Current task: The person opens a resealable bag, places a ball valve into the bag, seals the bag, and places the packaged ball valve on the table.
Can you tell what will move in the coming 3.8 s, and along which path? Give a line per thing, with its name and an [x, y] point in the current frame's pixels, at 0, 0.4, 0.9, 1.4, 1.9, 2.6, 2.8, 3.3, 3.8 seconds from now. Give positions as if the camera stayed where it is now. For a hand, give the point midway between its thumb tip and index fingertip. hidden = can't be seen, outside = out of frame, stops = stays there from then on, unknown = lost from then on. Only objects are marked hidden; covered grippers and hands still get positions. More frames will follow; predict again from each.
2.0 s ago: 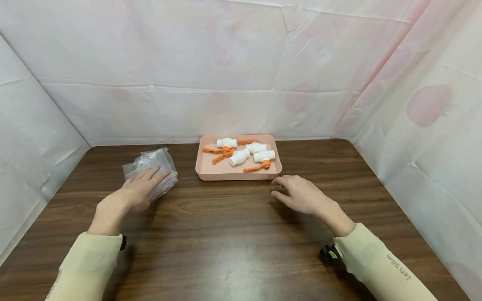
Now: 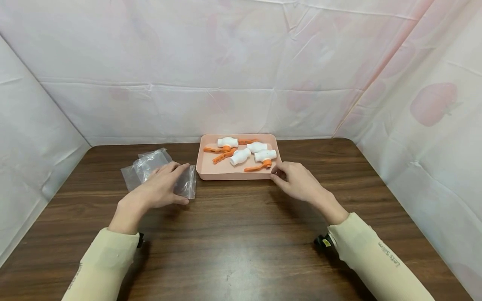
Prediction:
clear resealable bag: [173, 181] [184, 185] [193, 186] [199, 186] [203, 186] [206, 187] stops
left hand: [186, 183] [196, 185] [206, 187] [212, 189] [215, 189] [218, 189] stops
right hand: [271, 176] [268, 166] [270, 157] [268, 156] [266, 160] [268, 157] [267, 157] [266, 153] [268, 150]

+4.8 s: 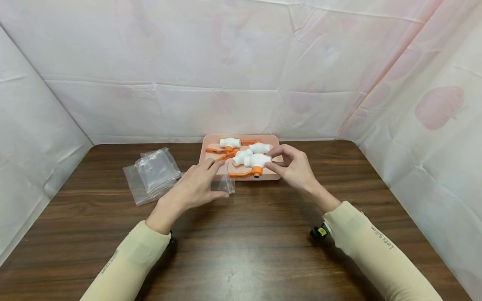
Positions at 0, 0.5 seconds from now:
white ball valve with orange handle: [257, 164] [250, 171]
right hand: [266, 162] [259, 170]

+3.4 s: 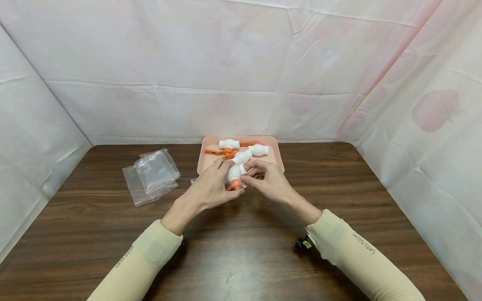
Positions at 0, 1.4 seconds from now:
clear resealable bag: [224, 180] [232, 187]
left hand: [238, 179] [231, 159]
right hand: [240, 176] [249, 164]

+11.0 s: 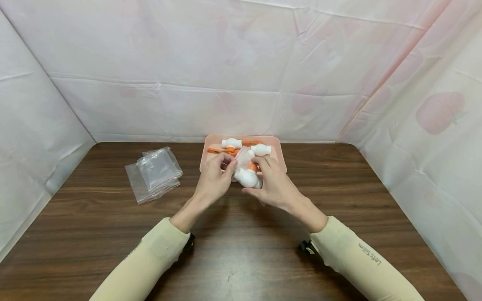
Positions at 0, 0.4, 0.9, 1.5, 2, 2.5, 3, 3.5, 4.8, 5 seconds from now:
white ball valve with orange handle: [248, 176] [254, 178] [278, 174] [308, 172] [324, 175] [337, 171] [350, 170] [350, 170] [354, 173] [354, 173]
clear resealable bag: [252, 177] [256, 179] [281, 178] [310, 175] [327, 178] [340, 176] [353, 174] [353, 173] [356, 176] [356, 176]
left hand: [235, 163] [238, 165] [231, 172] [221, 176] [217, 177] [216, 179] [215, 182] [210, 183] [178, 172] [170, 173]
right hand: [245, 177] [252, 179] [278, 175] [308, 173] [325, 178] [339, 176] [351, 173] [348, 169] [305, 180] [304, 181]

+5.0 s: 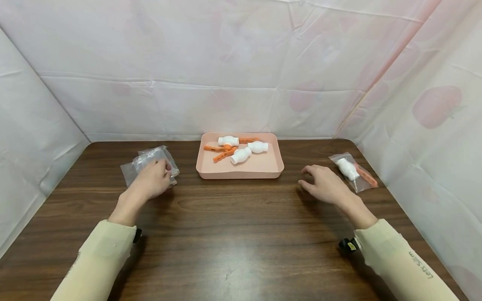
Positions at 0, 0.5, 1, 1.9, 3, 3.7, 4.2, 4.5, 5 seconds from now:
clear resealable bag: [155, 166] [155, 170] [159, 173] [161, 171] [177, 164] [206, 174] [219, 183] [225, 186] [228, 186]
clear resealable bag: [133, 178] [148, 185] [159, 189] [156, 186] stops
left hand: [167, 172] [167, 180] [169, 172] [168, 171] [186, 166] [216, 179] [230, 186] [236, 188] [239, 189]
right hand: [301, 178] [299, 180] [298, 180] [297, 182] [285, 179] [267, 184] [254, 185] [248, 184] [244, 188]

